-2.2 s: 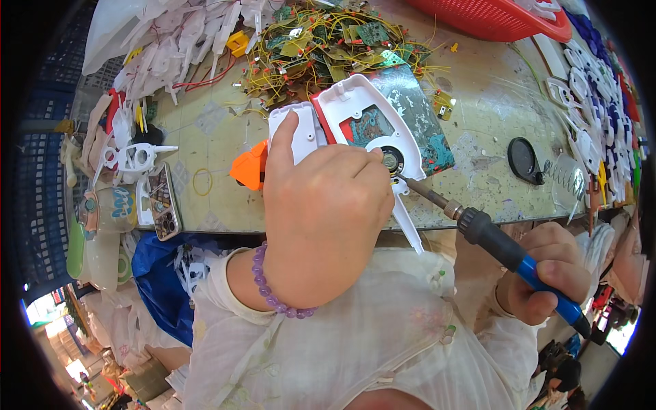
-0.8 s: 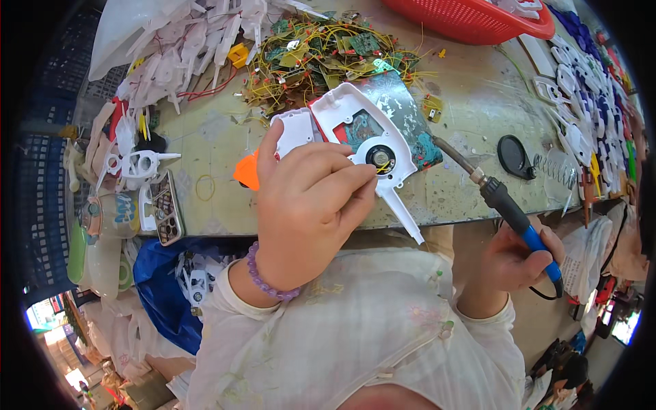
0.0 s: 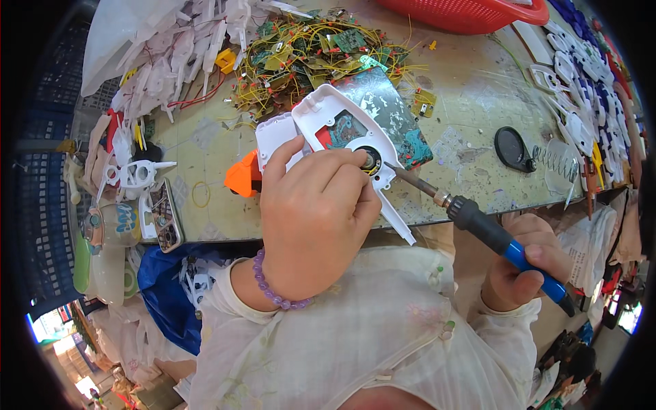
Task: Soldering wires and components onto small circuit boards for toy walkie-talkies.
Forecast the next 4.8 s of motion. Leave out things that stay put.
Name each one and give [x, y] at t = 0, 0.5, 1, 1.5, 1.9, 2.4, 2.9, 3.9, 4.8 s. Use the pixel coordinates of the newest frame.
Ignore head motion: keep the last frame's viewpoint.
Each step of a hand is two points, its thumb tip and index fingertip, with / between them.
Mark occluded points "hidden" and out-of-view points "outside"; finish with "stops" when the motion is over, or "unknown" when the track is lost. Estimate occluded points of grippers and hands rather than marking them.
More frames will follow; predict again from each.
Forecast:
blue and black soldering iron: [482, 227] [478, 226] [481, 219] [530, 223] [613, 252] [579, 182] stops
white front shell with speaker: [353, 141] [355, 140] [357, 139] [357, 141] [357, 142] [354, 139] [356, 138] [311, 170] hidden
white back shell with battery compartment: [279, 141] [281, 139] [281, 137] [280, 139] [284, 134] [279, 138] [272, 141] [298, 192] hidden
left hand: [358, 182]/[358, 182] [362, 183]/[361, 180] [366, 185]/[362, 178] [363, 183]/[363, 182] [355, 184]/[353, 181] [363, 185]/[361, 180] [363, 186]/[360, 169] [346, 250]/[353, 230] [228, 261]/[234, 273]
right hand: [530, 300]/[537, 251] [524, 301]/[530, 251] [533, 286]/[534, 237] [571, 289]/[569, 257] [625, 284]/[621, 275] [574, 202]/[573, 199] [365, 249]/[380, 207] [357, 265]/[344, 245] [318, 283]/[299, 271]

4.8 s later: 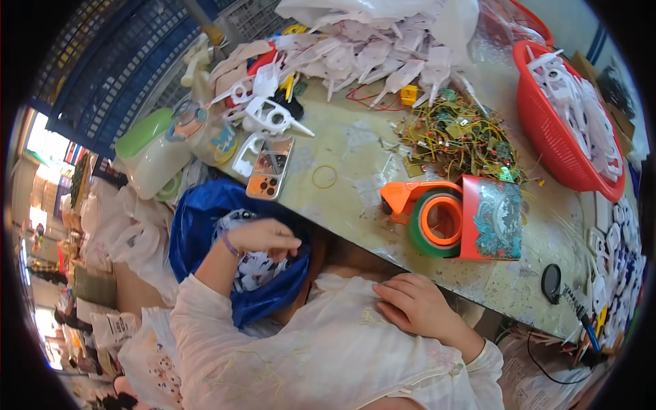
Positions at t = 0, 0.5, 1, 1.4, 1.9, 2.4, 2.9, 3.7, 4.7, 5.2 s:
white back shell with battery compartment: hidden hidden [400, 94] [445, 205] [432, 264] [440, 228] [446, 217] [456, 226] stops
green circuit board with yellow wires: hidden hidden hidden hidden hidden hidden hidden [501, 149] [532, 145] [513, 170]
left hand: [299, 244]/[292, 255] [339, 66]/[335, 60] [352, 111]/[357, 100] [399, 233]/[412, 227] [365, 292]/[398, 244] [386, 259]/[390, 246] [401, 245]/[418, 240] [474, 157]/[488, 124] [465, 133]/[464, 101] [497, 181]/[506, 157]
right hand: [381, 307]/[377, 289] [393, 305]/[390, 293] [447, 270]/[454, 256] [406, 305]/[428, 267] [498, 261]/[504, 250] [514, 177]/[518, 166] [487, 150]/[490, 144] [508, 145]/[507, 139] [549, 143]/[542, 130] [529, 180]/[531, 163]

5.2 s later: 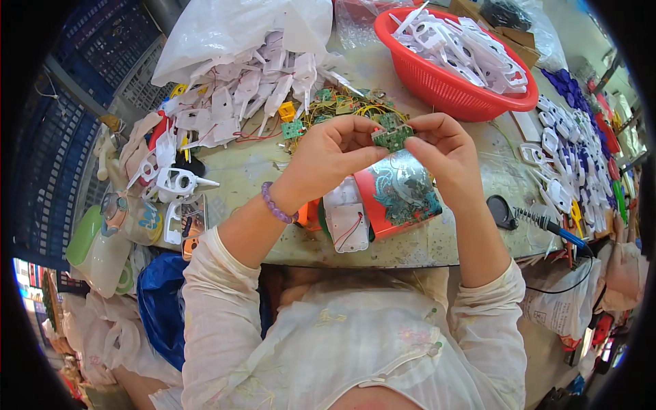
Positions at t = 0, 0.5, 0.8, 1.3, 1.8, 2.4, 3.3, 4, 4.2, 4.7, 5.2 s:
blue and black soldering iron: [552, 227] [552, 227] [552, 227] [552, 227] [552, 227] [552, 227] [555, 226] [467, 269] [448, 263] [441, 259] [457, 256]
white back shell with battery compartment: [345, 212] [345, 212] [345, 212] [345, 204] [344, 194] stops
green circuit board with yellow wires: [393, 136] [405, 179] [392, 206] [392, 205] stops
left hand: [379, 154]/[381, 128] [368, 197]/[375, 196] [334, 209]/[350, 207] [317, 233]/[329, 223] [359, 235]/[374, 211] [371, 225]/[376, 215] [366, 221]/[368, 213] [373, 216]/[371, 214] stops
right hand: [410, 138]/[409, 120] [416, 183]/[417, 164] [401, 204]/[408, 189] [352, 263]/[344, 240] [375, 245]/[371, 226] [393, 221]/[399, 209] [570, 228]/[571, 225] [484, 317]/[493, 295] [456, 310]/[467, 288] [451, 303]/[461, 282] [465, 306]/[482, 285]

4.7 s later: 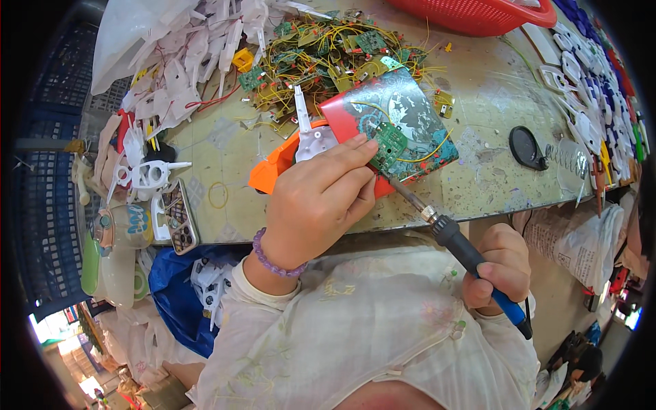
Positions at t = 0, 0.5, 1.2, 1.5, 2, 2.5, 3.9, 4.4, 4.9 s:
blue and black soldering iron: [459, 246] [482, 235] [395, 102] [391, 100] [400, 103] [464, 112] [476, 223] [513, 220] [618, 209]
left hand: [361, 174]/[364, 173] [360, 174]/[363, 174] [328, 198]/[316, 152] [336, 197]/[342, 187] [355, 172]/[353, 165] [357, 171]/[361, 163] [363, 171]/[365, 163] [370, 173]/[368, 164] [369, 171]/[365, 157]
right hand: [472, 296]/[486, 264] [490, 294]/[513, 266] [392, 147]/[386, 125] [392, 148]/[381, 122] [390, 146]/[379, 118] [422, 148]/[426, 96] [482, 262]/[490, 239] [520, 272]/[531, 239] [639, 215]/[635, 211]

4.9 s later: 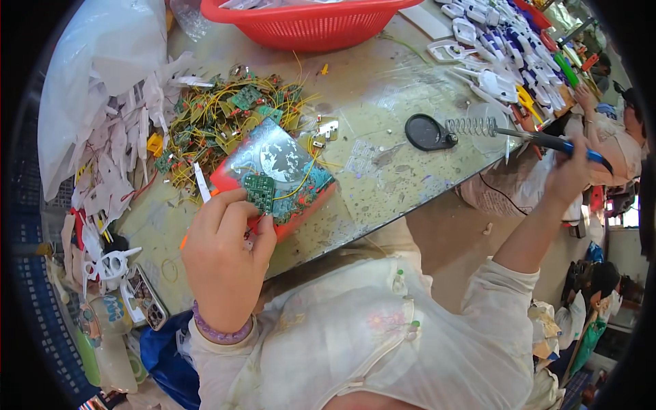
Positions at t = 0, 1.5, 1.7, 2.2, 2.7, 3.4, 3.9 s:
blue and black soldering iron: [549, 142] [475, 141] [475, 141] [475, 141] [475, 141] [496, 123] [504, 125]
green circuit board with yellow wires: [258, 193] [197, 218] [204, 220] [211, 236] hidden hidden hidden
white front shell with speaker: hidden [275, 153] [273, 172] [233, 233] [246, 193] [263, 173] [259, 175]
left hand: [259, 221]/[249, 213] [205, 235]/[182, 193] [213, 238]/[193, 194] [227, 236]/[202, 190] [215, 226]/[209, 212] [252, 206]/[246, 200] [261, 202]/[255, 195]
right hand: [580, 134]/[573, 133] [316, 131]/[298, 130] [293, 141]/[270, 139] [201, 238]/[173, 235] [234, 198]/[224, 172] [513, 117]/[512, 110] [510, 113]/[506, 112]

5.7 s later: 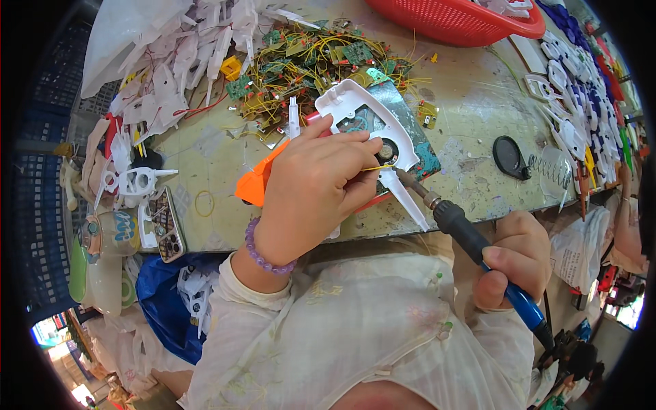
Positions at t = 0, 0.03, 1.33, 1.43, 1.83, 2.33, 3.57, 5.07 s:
blue and black soldering iron: [463, 234] [463, 234] [520, 228] [516, 228] [504, 233] [506, 243] [600, 228] [571, 209]
white back shell with battery compartment: [295, 125] [295, 125] [295, 125] [295, 125] [295, 125] [295, 125] [295, 125] [321, 181]
white front shell with speaker: [373, 136] [373, 136] [372, 137] [371, 137] [372, 136] [371, 140] [373, 138] [298, 174]
left hand: [365, 170]/[370, 160] [365, 170]/[371, 160] [368, 173]/[373, 163] [370, 171]/[372, 165] [367, 168]/[371, 168] [370, 174]/[370, 171] [374, 173]/[372, 170] [303, 215]/[338, 221]
right hand: [473, 273]/[491, 250] [471, 273]/[489, 251] [548, 266]/[545, 236] [544, 268]/[540, 235] [500, 253]/[513, 233] [495, 255]/[510, 234] [608, 254]/[606, 248] [355, 245]/[332, 229]

